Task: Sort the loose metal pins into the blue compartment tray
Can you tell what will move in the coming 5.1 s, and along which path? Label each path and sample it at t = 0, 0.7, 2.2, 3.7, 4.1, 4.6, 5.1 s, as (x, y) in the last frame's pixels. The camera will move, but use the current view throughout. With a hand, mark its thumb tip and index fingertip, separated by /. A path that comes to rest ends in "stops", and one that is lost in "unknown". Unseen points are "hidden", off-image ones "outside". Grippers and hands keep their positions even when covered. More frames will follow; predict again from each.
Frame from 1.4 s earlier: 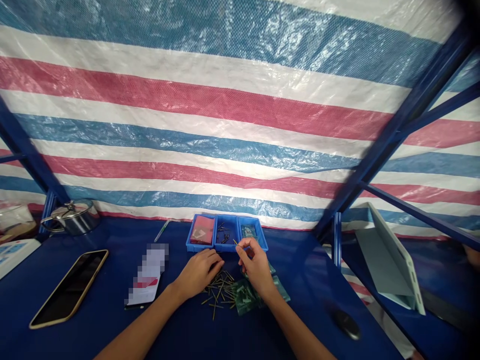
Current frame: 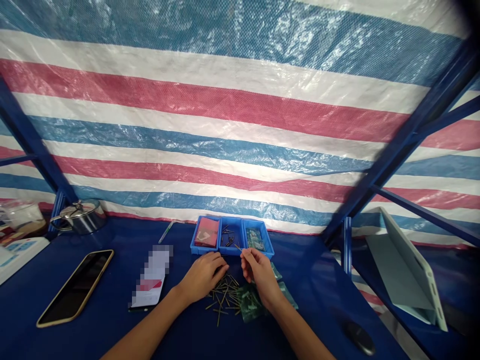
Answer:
right hand: (243, 249)/(242, 259) (233, 272)/(235, 273) (238, 271)/(238, 274) (242, 256)/(236, 253) (241, 253)/(236, 251) (240, 254)/(235, 255) (239, 254)/(238, 251)

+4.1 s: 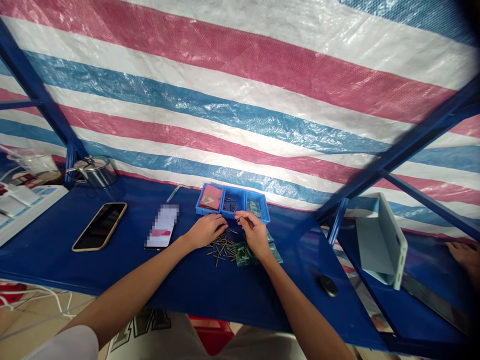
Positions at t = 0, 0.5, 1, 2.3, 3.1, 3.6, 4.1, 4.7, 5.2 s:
right hand: (242, 217)/(237, 215) (241, 217)/(236, 218) (240, 217)/(239, 215) (239, 219)/(237, 218) (237, 218)/(238, 218) (243, 214)/(241, 223) (243, 214)/(239, 214) (234, 228)/(233, 231) (241, 218)/(235, 220)

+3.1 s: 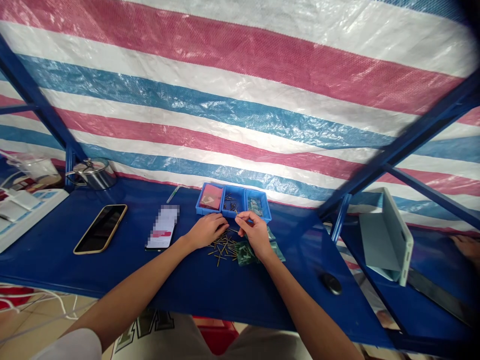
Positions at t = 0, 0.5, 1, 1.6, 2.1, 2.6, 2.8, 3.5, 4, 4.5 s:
right hand: (237, 217)/(239, 218) (244, 213)/(242, 223) (243, 213)/(240, 214) (235, 227)/(234, 230) (242, 217)/(235, 220) (241, 215)/(236, 219) (242, 214)/(238, 217) (238, 219)/(237, 220) (242, 216)/(237, 219) (239, 218)/(241, 219)

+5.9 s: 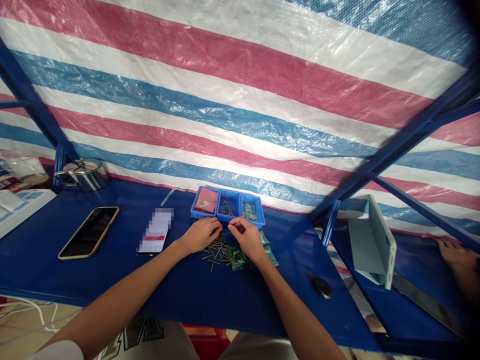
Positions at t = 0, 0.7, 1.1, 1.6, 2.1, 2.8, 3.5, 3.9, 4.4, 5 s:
right hand: (230, 226)/(230, 225) (230, 229)/(229, 232) (232, 223)/(234, 224) (237, 220)/(234, 220) (238, 219)/(234, 217) (237, 221)/(233, 222) (239, 217)/(237, 224) (239, 216)/(237, 225) (233, 224)/(233, 224) (228, 234)/(226, 236)

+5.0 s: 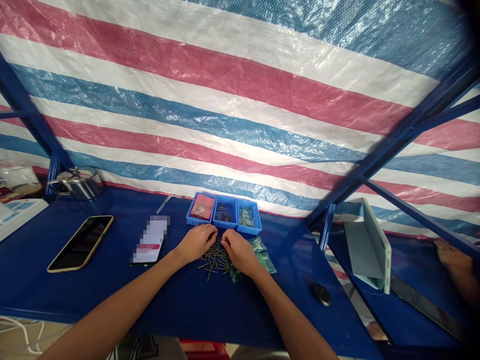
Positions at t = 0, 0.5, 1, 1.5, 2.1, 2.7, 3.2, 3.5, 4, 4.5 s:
right hand: (224, 241)/(223, 243) (226, 238)/(224, 241) (238, 225)/(232, 225) (236, 227)/(231, 228) (231, 226)/(234, 230) (232, 225)/(231, 227) (230, 230)/(229, 232) (230, 226)/(231, 236) (234, 224)/(232, 230) (215, 248)/(223, 247)

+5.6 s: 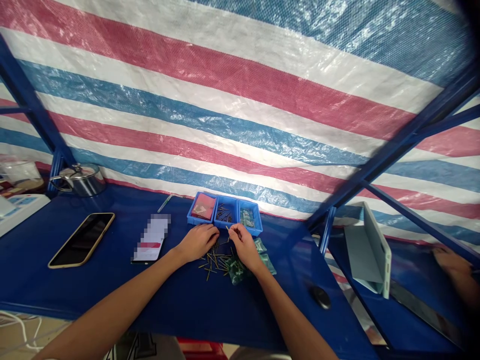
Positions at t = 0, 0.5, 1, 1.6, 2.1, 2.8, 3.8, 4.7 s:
thin metal pin: (228, 229) (226, 230) (231, 228) (229, 228) (235, 222) (231, 227) (236, 223) (228, 229)
right hand: (230, 229)/(230, 234) (228, 229)/(228, 234) (234, 227)/(232, 229) (233, 229)/(231, 226) (238, 223)/(235, 225) (233, 228)/(232, 228) (238, 222)/(236, 233) (228, 230)/(227, 229)

